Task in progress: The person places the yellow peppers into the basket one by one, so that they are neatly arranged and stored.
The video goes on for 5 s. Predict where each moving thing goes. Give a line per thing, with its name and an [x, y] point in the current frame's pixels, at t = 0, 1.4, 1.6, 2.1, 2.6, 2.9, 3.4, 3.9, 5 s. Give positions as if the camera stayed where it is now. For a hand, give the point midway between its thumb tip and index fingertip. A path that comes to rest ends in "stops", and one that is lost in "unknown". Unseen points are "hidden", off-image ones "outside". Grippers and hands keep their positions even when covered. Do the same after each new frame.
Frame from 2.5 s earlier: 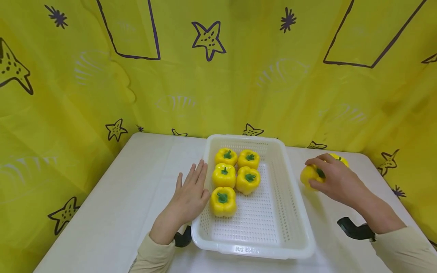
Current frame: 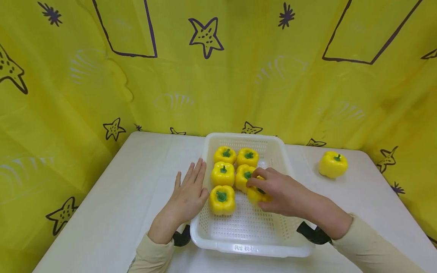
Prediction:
yellow bell pepper: [259, 193] [251, 206] stops
right hand: [257, 196] [251, 207] [250, 206] [254, 202] [269, 191] [278, 181] [296, 170] [309, 166] [329, 159]

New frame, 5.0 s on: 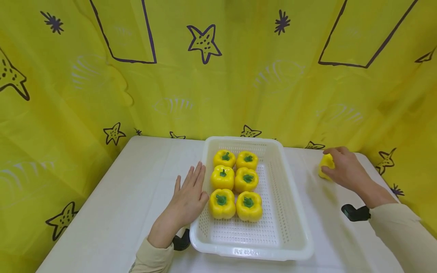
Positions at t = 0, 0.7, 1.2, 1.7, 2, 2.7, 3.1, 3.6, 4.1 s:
yellow bell pepper: [330, 166] [327, 167] [328, 168] [329, 172] [329, 173] [327, 176] [325, 176] [321, 170] [317, 163]
right hand: [327, 161] [329, 167] [331, 167] [333, 167] [333, 167] [330, 171] [326, 170] [322, 164] [319, 157]

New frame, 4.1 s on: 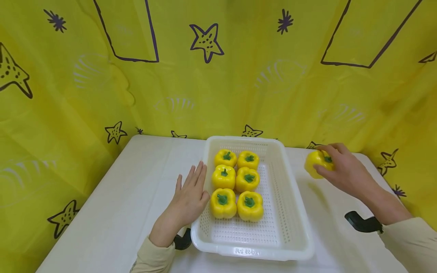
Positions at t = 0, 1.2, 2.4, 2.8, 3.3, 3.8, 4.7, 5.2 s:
yellow bell pepper: [319, 164] [302, 162] [271, 188] [262, 196] [250, 211] [245, 221] [242, 229] [241, 228]
right hand: [321, 158] [303, 158] [270, 187] [261, 195] [248, 214] [242, 225] [247, 237] [251, 236]

